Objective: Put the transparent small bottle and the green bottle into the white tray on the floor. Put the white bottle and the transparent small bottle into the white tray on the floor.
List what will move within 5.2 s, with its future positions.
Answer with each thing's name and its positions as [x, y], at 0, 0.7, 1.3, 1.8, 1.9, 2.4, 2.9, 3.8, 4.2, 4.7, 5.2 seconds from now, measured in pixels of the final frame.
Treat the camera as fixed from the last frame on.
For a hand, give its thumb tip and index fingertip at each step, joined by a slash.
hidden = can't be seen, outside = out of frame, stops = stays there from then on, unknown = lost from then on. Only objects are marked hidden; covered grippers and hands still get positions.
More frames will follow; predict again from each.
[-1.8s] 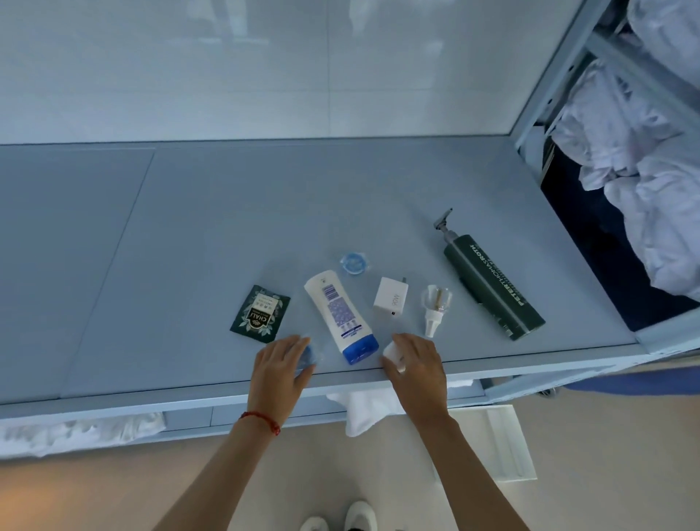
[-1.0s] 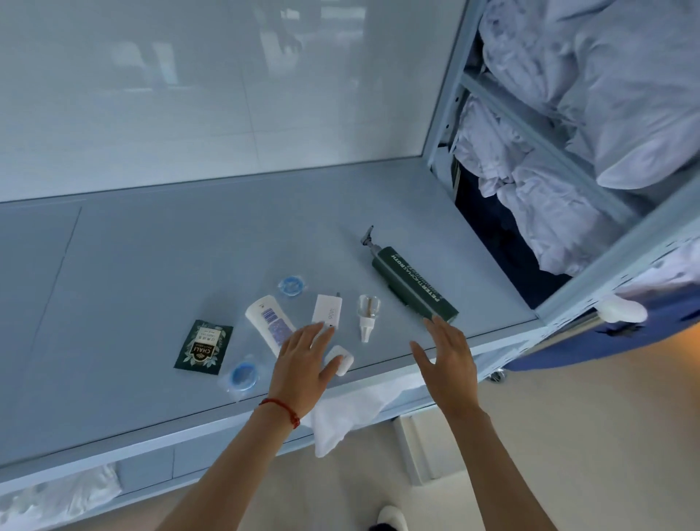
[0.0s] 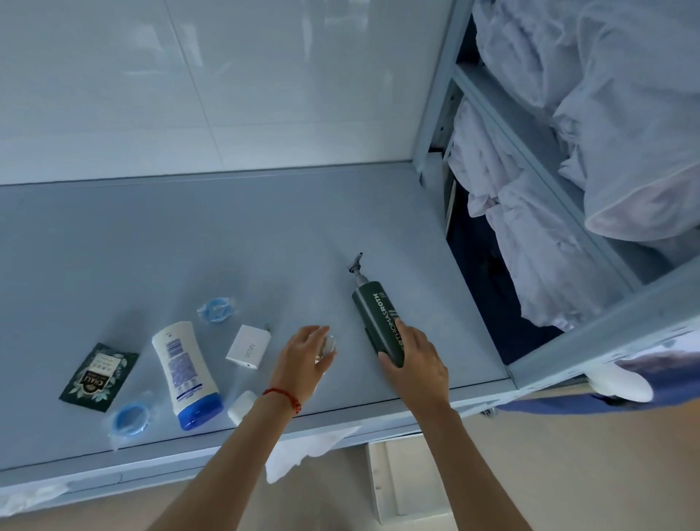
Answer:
dark green pump bottle: [382, 322] [408, 333] [502, 466] outside outside [456, 489] [441, 459] [439, 465] stops
small transparent bottle: [325, 347] [337, 361] [407, 444] [452, 521] [446, 520] [416, 489] [410, 466] [423, 481] [423, 481] [423, 481] hidden
left hand: [331, 356]/[326, 333] [343, 360]/[336, 334] [413, 446]/[416, 410] [460, 526]/[456, 488] [450, 520]/[448, 487] [416, 493]/[418, 470] [412, 467]/[415, 451] [418, 479]/[412, 463] [443, 496]/[426, 484] outside/[449, 518] [314, 520]/[299, 485]
right hand: [382, 348]/[401, 316] [403, 354]/[428, 323] [483, 493]/[523, 460] outside outside [445, 496]/[465, 491] [430, 467]/[450, 461] [438, 485]/[450, 476] [475, 520]/[481, 508] outside [370, 507]/[378, 463]

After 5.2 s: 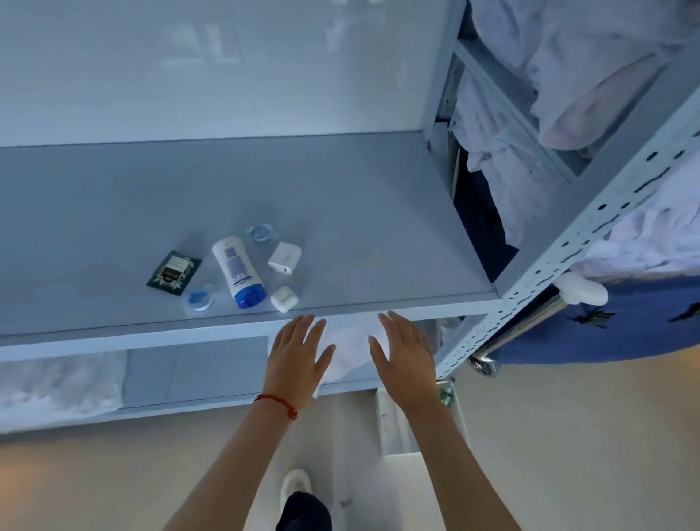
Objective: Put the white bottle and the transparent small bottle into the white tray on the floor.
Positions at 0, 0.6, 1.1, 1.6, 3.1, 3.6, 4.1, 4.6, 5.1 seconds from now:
white bottle with blue cap: [238, 272] [238, 272] [246, 275] [250, 282] [250, 327] [363, 409] [406, 409] [408, 413] [406, 407]
small white rounded case: [284, 299] [277, 298] [309, 294] [315, 296] [334, 325] [459, 426] [463, 432] [446, 426] [438, 420]
left hand: [334, 332]/[322, 332] [252, 303]/[243, 278] [267, 309]/[259, 283] [260, 279]/[241, 264] [256, 331]/[235, 306] [375, 421]/[353, 383] [411, 416]/[404, 387] [409, 419]/[407, 398] [409, 415]/[407, 395]
right hand: [373, 335]/[380, 319] [275, 316]/[280, 292] [305, 302]/[308, 289] [307, 310]/[313, 287] [321, 330]/[330, 314] [448, 423]/[451, 407] [455, 439]/[465, 425] [440, 427]/[446, 420] [434, 421]/[441, 412]

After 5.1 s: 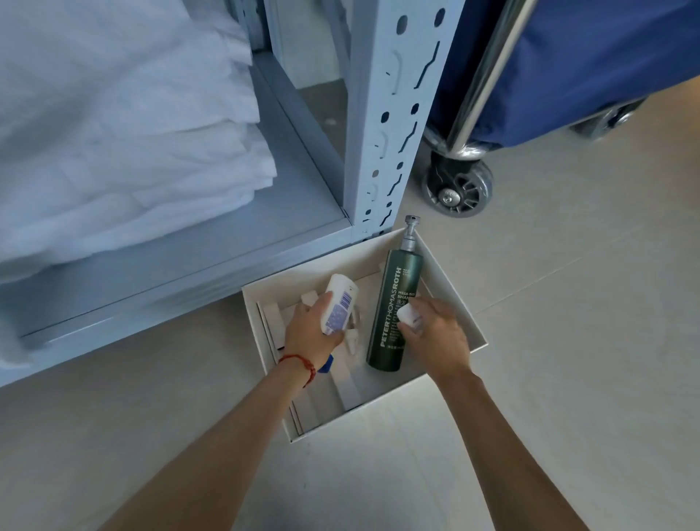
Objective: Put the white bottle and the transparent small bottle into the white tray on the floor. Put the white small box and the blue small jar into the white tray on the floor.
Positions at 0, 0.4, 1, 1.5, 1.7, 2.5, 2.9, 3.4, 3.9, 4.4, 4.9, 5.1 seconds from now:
small white rounded case: [409, 315] [415, 366] stops
left hand: [344, 328]/[330, 289] [343, 325]/[332, 300] [313, 346]/[292, 274] unknown
right hand: [401, 320]/[411, 297] [399, 319]/[407, 296] [472, 294]/[483, 241] unknown

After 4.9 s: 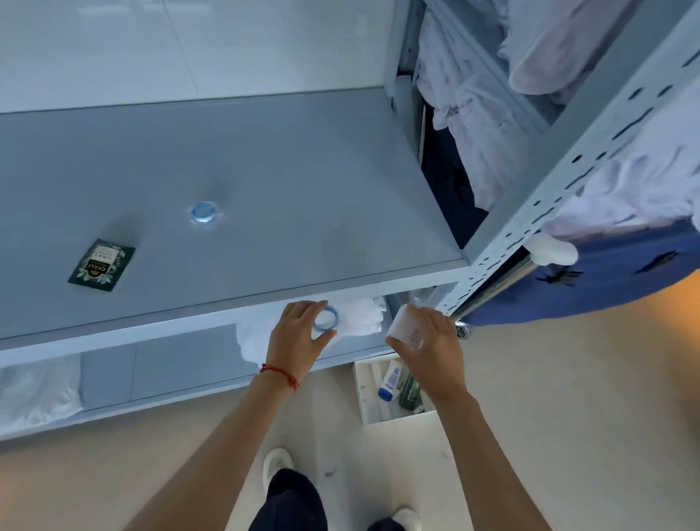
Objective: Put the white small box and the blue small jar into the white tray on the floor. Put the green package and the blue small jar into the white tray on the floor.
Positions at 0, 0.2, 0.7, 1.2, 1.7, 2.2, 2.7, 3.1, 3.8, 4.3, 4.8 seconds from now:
white box-shaped charger: [406, 326] [464, 368] [467, 396] [425, 394] [423, 390] [424, 399] stops
small blue jar in clear wrap: [325, 319] [377, 353] [406, 378] [394, 385] [393, 383] [397, 380] hidden hidden hidden hidden hidden
left hand: [331, 332]/[324, 304] [385, 369]/[378, 341] [411, 392]/[408, 371] [397, 392]/[395, 377] [396, 387]/[393, 374] [399, 386]/[394, 374] [414, 389]/[406, 381] [431, 387]/[418, 373] [341, 388]/[319, 366] [152, 331]/[130, 314] [122, 276]/[105, 256]
right hand: [387, 341]/[409, 307] [450, 381]/[470, 348] [458, 404]/[472, 381] [418, 400]/[429, 384] [416, 394]/[427, 380] [420, 396]/[429, 388] [446, 394]/[449, 389] [472, 390]/[476, 377] [402, 367]/[402, 338] [217, 300]/[231, 277] [194, 239]/[204, 218]

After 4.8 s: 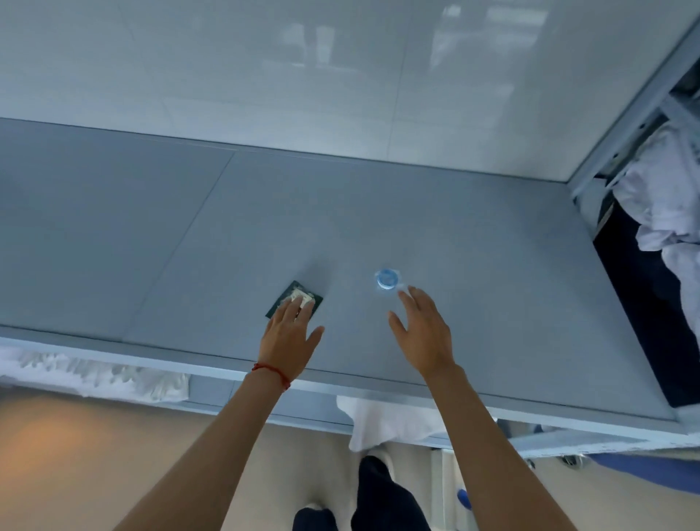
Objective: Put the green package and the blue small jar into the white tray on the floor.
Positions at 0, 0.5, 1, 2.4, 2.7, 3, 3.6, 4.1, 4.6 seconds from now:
small blue jar in clear wrap: [387, 279] [387, 283] [419, 335] [434, 363] [472, 431] [547, 519] outside outside [502, 514]
dark green tea packet: [295, 304] [303, 307] [349, 328] [364, 349] [399, 390] [459, 449] outside [502, 513] [469, 490]
left hand: [318, 327]/[307, 303] [324, 321]/[311, 307] [368, 335]/[358, 331] [365, 352]/[365, 324] [401, 395]/[407, 363] [461, 457]/[468, 421] outside [507, 522]/[510, 497] [469, 496]/[475, 479]
right hand: [392, 313]/[402, 293] [383, 308]/[387, 281] [412, 344]/[419, 338] [420, 366]/[432, 349] [455, 431]/[473, 413] [528, 510]/[550, 491] outside outside [495, 519]/[506, 509]

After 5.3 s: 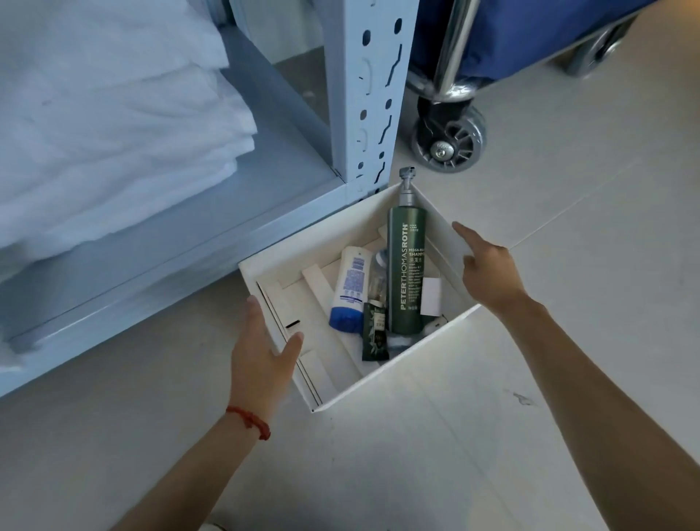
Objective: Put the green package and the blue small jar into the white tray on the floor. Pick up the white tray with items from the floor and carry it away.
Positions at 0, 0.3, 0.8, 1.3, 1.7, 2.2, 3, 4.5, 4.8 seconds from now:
dark green pump bottle: [406, 265] [429, 279] [486, 309] [485, 310] [521, 364] outside hidden hidden hidden
small transparent bottle: [377, 288] [395, 295] [445, 309] [443, 310] [461, 358] [664, 473] hidden hidden hidden
white bottle with blue cap: [351, 288] [368, 292] [421, 293] [421, 292] [435, 333] [551, 384] hidden hidden hidden
small white rounded case: [434, 325] [446, 342] [458, 360] [471, 378] [486, 453] outside hidden hidden hidden
white box-shaped charger: [431, 297] [449, 314] [485, 354] [485, 354] [509, 425] outside hidden hidden hidden
small blue jar in clear wrap: [382, 258] [403, 267] [467, 290] [467, 289] [492, 339] outside hidden hidden hidden
small blue jar in clear wrap: [398, 344] [409, 355] [430, 363] [431, 362] [440, 423] hidden hidden hidden hidden
dark green tea packet: [375, 331] [387, 339] [417, 340] [417, 338] [427, 385] outside hidden hidden hidden
white rectangular tray: [361, 296] [384, 298] [436, 303] [439, 300] [459, 343] [695, 440] hidden hidden hidden
left hand: [301, 332]/[267, 294] [309, 321]/[288, 288] [353, 277]/[350, 239] [353, 271]/[350, 241] [360, 292]/[360, 250] [387, 212]/[425, 82] unknown
right hand: [471, 258]/[455, 222] [501, 281]/[488, 243] [551, 340]/[559, 307] [541, 330]/[540, 299] [584, 404]/[586, 365] outside unknown

